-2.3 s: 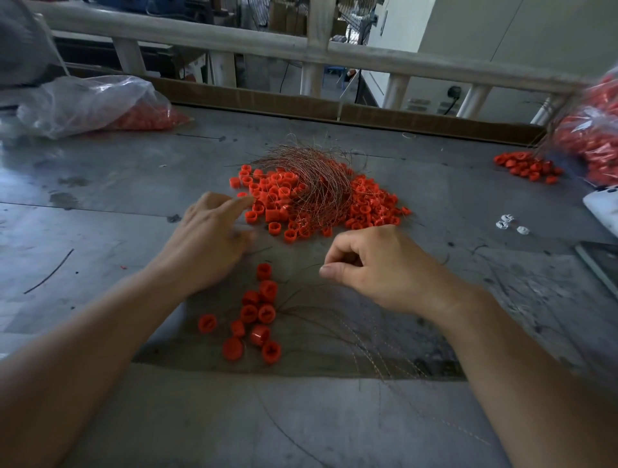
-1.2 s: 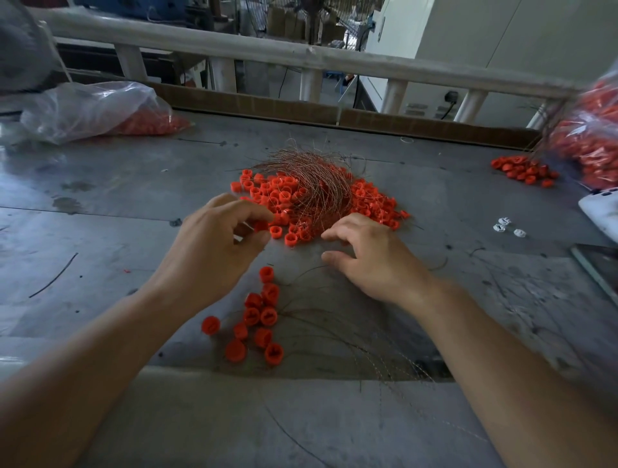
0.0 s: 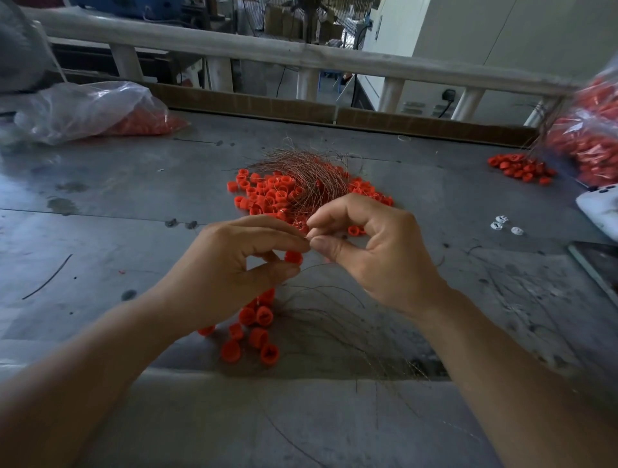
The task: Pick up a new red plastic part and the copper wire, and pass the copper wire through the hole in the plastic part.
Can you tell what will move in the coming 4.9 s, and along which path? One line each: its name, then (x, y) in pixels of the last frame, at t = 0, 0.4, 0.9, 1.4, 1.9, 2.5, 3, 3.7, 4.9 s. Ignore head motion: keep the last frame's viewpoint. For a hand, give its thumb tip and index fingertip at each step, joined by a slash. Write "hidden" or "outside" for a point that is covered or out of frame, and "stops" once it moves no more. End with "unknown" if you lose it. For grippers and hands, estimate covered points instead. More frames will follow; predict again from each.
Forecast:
red plastic cap: (294, 258) (294, 256) (289, 259) (289, 263) (288, 266) (295, 279) (283, 236) (289, 244) (295, 247)
thin copper wire: (309, 238) (312, 239) (316, 238) (318, 243) (311, 244) (310, 261) (323, 228) (312, 233) (308, 240)
left hand: (310, 269)/(322, 240) (302, 266)/(318, 237) (295, 272)/(308, 249) (297, 271)/(313, 243) (296, 275)/(313, 250) (301, 289)/(321, 263) (288, 260)/(301, 224) (291, 261)/(310, 233) (307, 268)/(313, 238)
right hand: (305, 242)/(305, 224) (312, 234)/(302, 225) (322, 242)/(313, 227) (330, 243)/(319, 232) (326, 240)/(309, 235) (309, 254)/(304, 256) (328, 223)/(326, 224) (316, 229)/(313, 231) (308, 237)/(309, 243)

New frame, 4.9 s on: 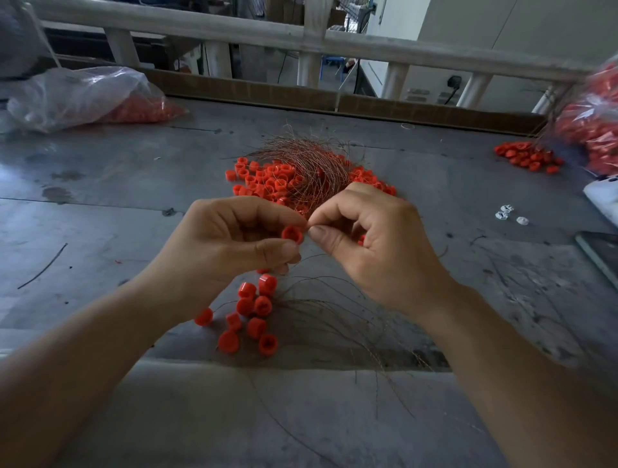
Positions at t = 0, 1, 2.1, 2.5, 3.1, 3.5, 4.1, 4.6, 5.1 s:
red plastic cap: (292, 234) (293, 226) (292, 222) (292, 220) (292, 225) (291, 221) (294, 223) stops
thin copper wire: (306, 229) (309, 224) (307, 222) (310, 233) (314, 256) (308, 257) (312, 261) (311, 264) (306, 265)
small red plastic insert: hidden hidden hidden hidden hidden hidden (353, 202) (332, 214) (327, 211)
left hand: (303, 256)/(311, 225) (289, 251)/(309, 212) (283, 239)/(306, 211) (280, 240)/(305, 213) (285, 244)/(305, 222) (282, 239)/(305, 221) (283, 241)/(300, 217) stops
right hand: (307, 225)/(308, 231) (308, 225)/(309, 229) (305, 227)/(300, 230) (303, 238)/(321, 212) (362, 194)/(371, 198) (326, 222)/(320, 212) (350, 181)/(342, 195) (327, 216)/(317, 202) (316, 217)/(315, 207)

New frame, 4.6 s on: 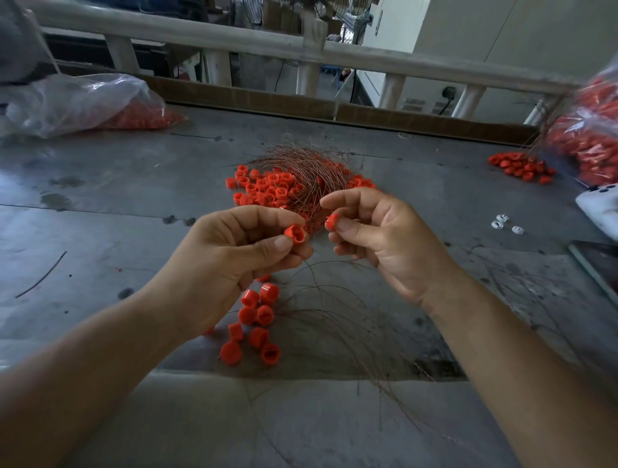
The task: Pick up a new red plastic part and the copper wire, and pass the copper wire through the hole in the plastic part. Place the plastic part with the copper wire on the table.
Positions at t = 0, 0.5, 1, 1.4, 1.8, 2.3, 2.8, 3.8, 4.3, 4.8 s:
red plastic cap: (295, 234) (295, 235) (291, 238) (292, 243) (292, 252) (295, 250) (304, 247) (274, 214) (280, 276) (284, 319)
thin copper wire: (313, 272) (307, 273) (297, 277) (294, 283) hidden hidden hidden (287, 355) (296, 222) (340, 351)
small red plastic insert: (332, 222) (329, 220) (299, 237) (297, 242) hidden hidden hidden hidden hidden hidden
left hand: (285, 250)/(306, 232) (287, 252)/(302, 230) (289, 253)/(303, 231) (288, 256)/(305, 237) (289, 264)/(303, 248) (289, 265)/(314, 250) (308, 259)/(315, 218) (261, 221)/(289, 186) (259, 225)/(262, 209) (288, 294)/(294, 276)
right hand: (328, 224)/(318, 210) (318, 226)/(316, 215) (290, 252)/(292, 230) (288, 255)/(287, 233) (287, 262)/(292, 242) (285, 259)/(290, 239) (279, 251)/(280, 250) (289, 254)/(275, 234) (325, 225)/(323, 232) (339, 277)/(345, 277)

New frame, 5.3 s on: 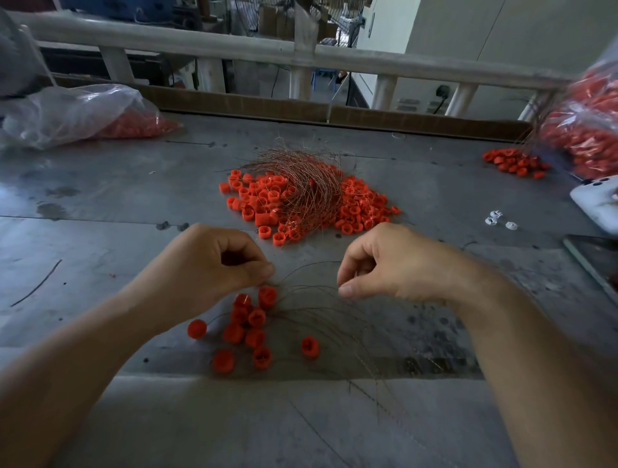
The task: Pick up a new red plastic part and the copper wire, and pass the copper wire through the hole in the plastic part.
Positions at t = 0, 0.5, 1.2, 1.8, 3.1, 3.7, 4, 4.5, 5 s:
red plastic cap: (263, 219) (263, 219) (261, 218) (255, 208) (266, 210) (278, 225) (281, 229) stops
thin copper wire: hidden hidden hidden hidden (324, 154) (311, 214) (306, 224) (313, 214) (304, 228)
left hand: (281, 271)/(283, 262) (259, 255)/(262, 259) (256, 215)/(260, 207) (253, 216)/(263, 199) (267, 225)/(277, 200) (290, 251)/(299, 212) (294, 254)/(304, 221) (291, 250)/(299, 219) (297, 253)/(303, 225)
right hand: (329, 296)/(340, 294) (316, 286)/(332, 301) (316, 247)/(327, 258) (322, 241)/(329, 251) (325, 158)/(323, 150) (309, 215)/(314, 209) (302, 226)/(306, 221) (321, 208)/(304, 204) (293, 230)/(300, 208)

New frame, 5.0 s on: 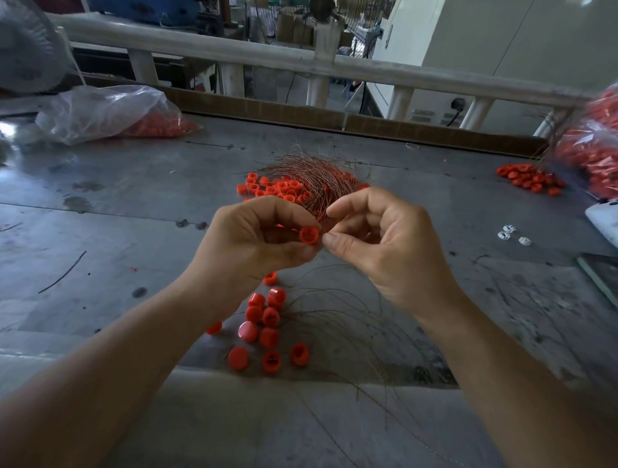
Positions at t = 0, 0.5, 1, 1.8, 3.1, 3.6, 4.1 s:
red plastic cap: (309, 234) (317, 225) (319, 227) (316, 228) (312, 232) stops
thin copper wire: (323, 234) (331, 230) (332, 231) (330, 237) (340, 296) (334, 286) (331, 282)
small red plastic insert: hidden hidden hidden hidden (376, 216) (351, 221) (345, 218)
left hand: (318, 259)/(324, 232) (311, 243)/(326, 218) (306, 242)/(325, 213) (308, 245)/(331, 224) (305, 244)/(326, 230) stops
right hand: (312, 236)/(322, 216) (321, 230)/(333, 215) (322, 232)/(335, 218) (322, 241)/(337, 217) (369, 219)/(372, 216) (344, 218)/(342, 216) (346, 216)/(330, 216)

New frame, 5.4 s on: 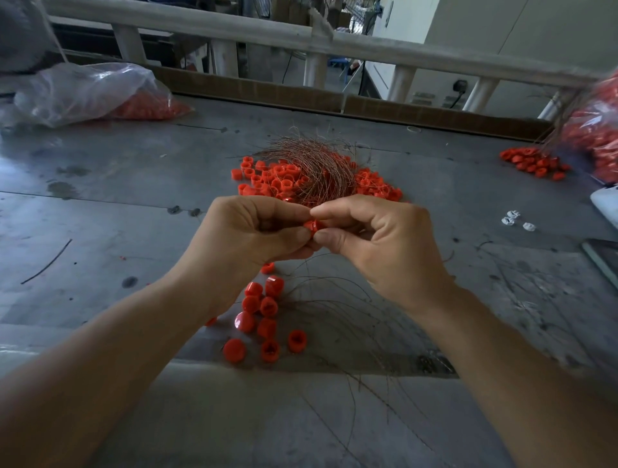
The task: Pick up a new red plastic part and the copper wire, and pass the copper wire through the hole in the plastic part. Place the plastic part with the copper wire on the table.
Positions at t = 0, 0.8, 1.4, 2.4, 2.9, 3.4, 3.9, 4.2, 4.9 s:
red plastic cap: (310, 227) (312, 240) (316, 250) (316, 246) (282, 197) (289, 237) (293, 268) (296, 284) (296, 284)
thin copper wire: hidden hidden hidden hidden (302, 226) (317, 257) (321, 300) (358, 315) (358, 315)
red plastic cap: hidden hidden hidden hidden hidden hidden (265, 206) (265, 206) (256, 215)
left hand: (308, 241)/(319, 218) (310, 251)/(331, 239) (307, 263)/(331, 225) (329, 260)/(332, 182) (271, 181)/(304, 162) (302, 268)/(287, 263) (325, 310)/(298, 285) (259, 213)/(271, 196) (254, 208)/(260, 196)
right hand: (311, 233)/(307, 204) (311, 247)/(312, 234) (307, 261)/(296, 225) (290, 254)/(299, 256) (311, 234)/(288, 224) (326, 265)/(336, 261) (317, 296)/(330, 283) (328, 254)/(347, 256) (330, 243)/(341, 250)

